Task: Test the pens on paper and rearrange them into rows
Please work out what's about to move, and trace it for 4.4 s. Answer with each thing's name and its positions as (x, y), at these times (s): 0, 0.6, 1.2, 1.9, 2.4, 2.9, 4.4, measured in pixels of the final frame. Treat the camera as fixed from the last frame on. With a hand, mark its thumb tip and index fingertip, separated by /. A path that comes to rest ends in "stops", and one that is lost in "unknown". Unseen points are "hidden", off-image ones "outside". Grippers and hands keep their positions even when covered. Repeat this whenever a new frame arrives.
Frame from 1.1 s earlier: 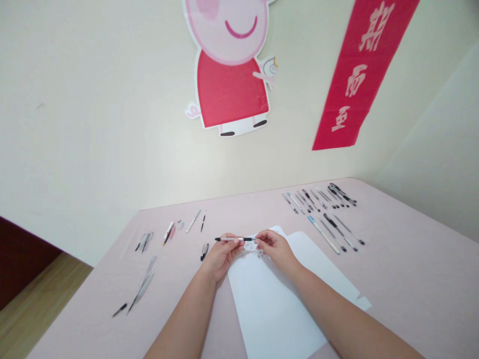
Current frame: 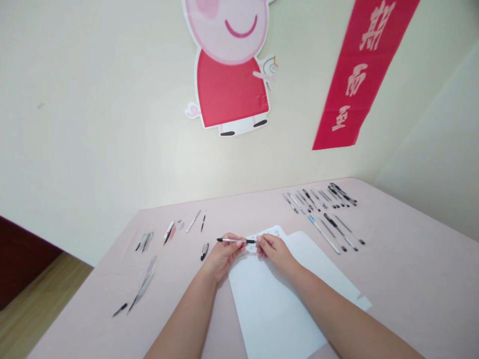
white pen with black grip and end: (237, 240) (237, 240) (236, 240) (237, 241) (237, 241) (237, 241) (266, 245)
left hand: (242, 243)/(239, 242) (241, 243)/(239, 241) (242, 242)/(239, 241) (242, 244)/(240, 242) (242, 244)/(240, 242) (243, 244)/(242, 241) (240, 257)/(250, 261)
right hand: (257, 237)/(257, 249) (257, 238)/(256, 247) (254, 241)/(256, 244) (256, 239)/(260, 253) (256, 241)/(259, 250) (257, 240)/(261, 250) (257, 257)/(255, 258)

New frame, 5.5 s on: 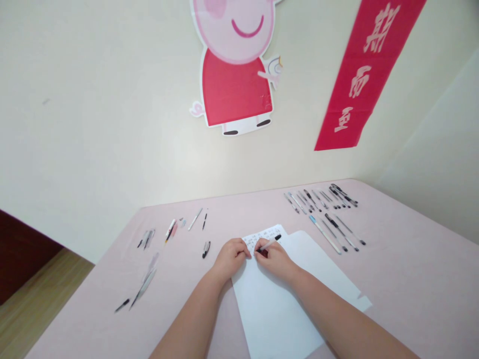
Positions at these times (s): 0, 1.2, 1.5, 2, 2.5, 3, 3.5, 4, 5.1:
white pen with black grip and end: (268, 244) (267, 243) (267, 243) (271, 245) (268, 245) (271, 241) (270, 243) (269, 244) (273, 234)
left hand: (242, 255)/(252, 259) (242, 255)/(252, 260) (242, 255)/(252, 260) (242, 254)/(252, 260) (242, 255)/(252, 260) (242, 255)/(252, 260) (242, 255)/(252, 260) (242, 255)/(252, 260) (223, 241)/(230, 240)

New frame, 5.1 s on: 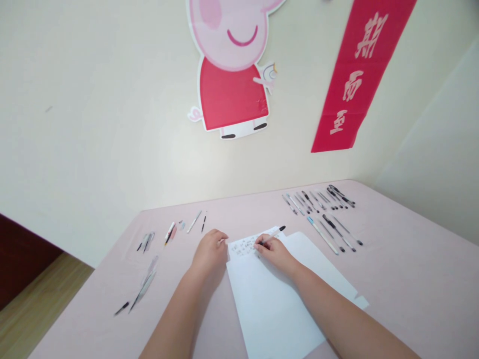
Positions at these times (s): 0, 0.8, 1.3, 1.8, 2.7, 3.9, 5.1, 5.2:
white pen with black grip and end: (271, 235) (272, 238) (282, 233) (277, 236) (266, 240) (265, 241) (306, 228) (317, 232)
clear pen cap with black clip: hidden (240, 241) (247, 245) (247, 247) (248, 249) (247, 245) (296, 213) (303, 215)
left hand: (222, 243)/(228, 242) (239, 243)/(241, 242) (247, 249)/(250, 244) (248, 251)/(251, 248) (250, 253)/(254, 249) (246, 248)/(249, 246) (252, 254)/(250, 240) (254, 255)/(251, 241)
right hand: (255, 247)/(256, 249) (258, 244)/(255, 247) (264, 234)/(267, 238) (260, 238)/(263, 243) (272, 230)/(262, 240) (265, 232)/(260, 234) (313, 234)/(311, 235) (319, 237)/(316, 236)

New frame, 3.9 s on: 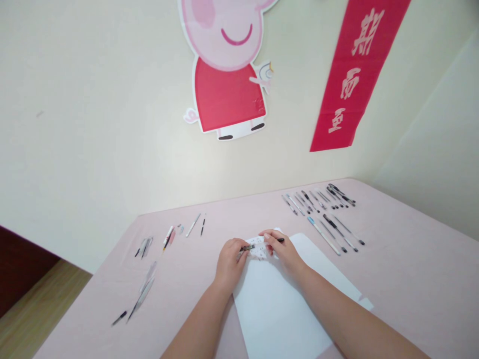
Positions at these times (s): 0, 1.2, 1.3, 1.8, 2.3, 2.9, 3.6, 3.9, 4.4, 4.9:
white pen with black grip and end: (265, 244) (306, 229) (318, 233) (321, 237) stops
clear pen cap with black clip: (247, 248) (297, 214) (304, 216) (309, 223) stops
left hand: (246, 251)/(249, 250) (253, 257)/(251, 243) (254, 259)/(251, 245) (260, 269)/(255, 248) (260, 272)/(255, 248) (259, 271)/(255, 248) (249, 255)/(245, 240) (202, 234)/(200, 227) (197, 224)/(187, 223) (205, 225)/(205, 219)
right hand: (265, 234)/(260, 237) (314, 235)/(312, 236) (320, 238)/(318, 237) (324, 245)/(323, 246) (325, 244)/(324, 245) (300, 235)/(302, 236) (272, 248)/(273, 256) stops

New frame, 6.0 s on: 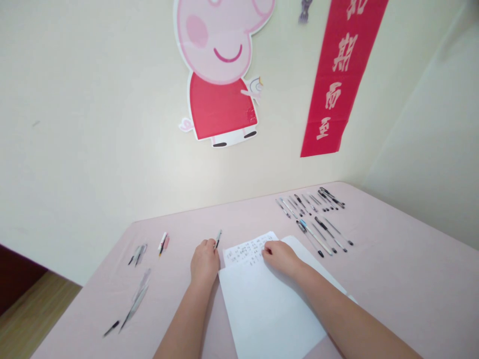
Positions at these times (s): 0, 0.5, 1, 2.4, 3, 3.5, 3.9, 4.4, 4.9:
white and gray pen barrel: (216, 243) (216, 243) hidden (212, 237) (215, 235) (242, 241) (227, 242) (216, 238) (223, 236)
thin black ink refill: (218, 242) (218, 241) (217, 246) (219, 245) (226, 233) (250, 241) (239, 263) (237, 267) (239, 259)
right hand: (265, 251)/(268, 259) (265, 251)/(268, 259) (266, 252)/(268, 259) (266, 252)/(267, 259) (263, 251)/(262, 256) (246, 259)/(246, 266) (244, 274)/(245, 288) (245, 279)/(246, 290) (245, 270)/(249, 280)

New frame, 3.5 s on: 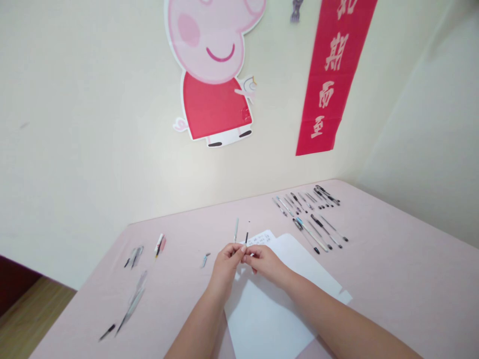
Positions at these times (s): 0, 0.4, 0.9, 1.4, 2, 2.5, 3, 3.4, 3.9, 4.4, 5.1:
white and gray pen barrel: (236, 239) (222, 241) (211, 238) (218, 235) (228, 242) (225, 242) (224, 244) (205, 240) (185, 244) (187, 245) (197, 238)
thin black ink refill: (246, 240) (235, 262) (234, 266) (236, 258) (243, 252) (241, 250) hidden hidden hidden hidden hidden
left hand: (246, 248)/(246, 252) (223, 238)/(227, 235) (216, 239)/(216, 231) (226, 241)/(216, 228) (240, 246)/(234, 240) (237, 245)/(231, 243) (237, 246)/(234, 244) (213, 238)/(211, 238) (196, 239)/(192, 241) (196, 238)/(193, 241) (207, 236)/(204, 238)
right hand: (242, 258)/(243, 265) (240, 273)/(241, 287) (241, 278)/(242, 289) (241, 269)/(245, 279) (243, 253)/(244, 262) (247, 254)/(247, 257) (246, 256)/(245, 256) (245, 263)/(242, 262) (221, 256)/(217, 257) (211, 252)/(207, 254) (229, 248)/(227, 248)

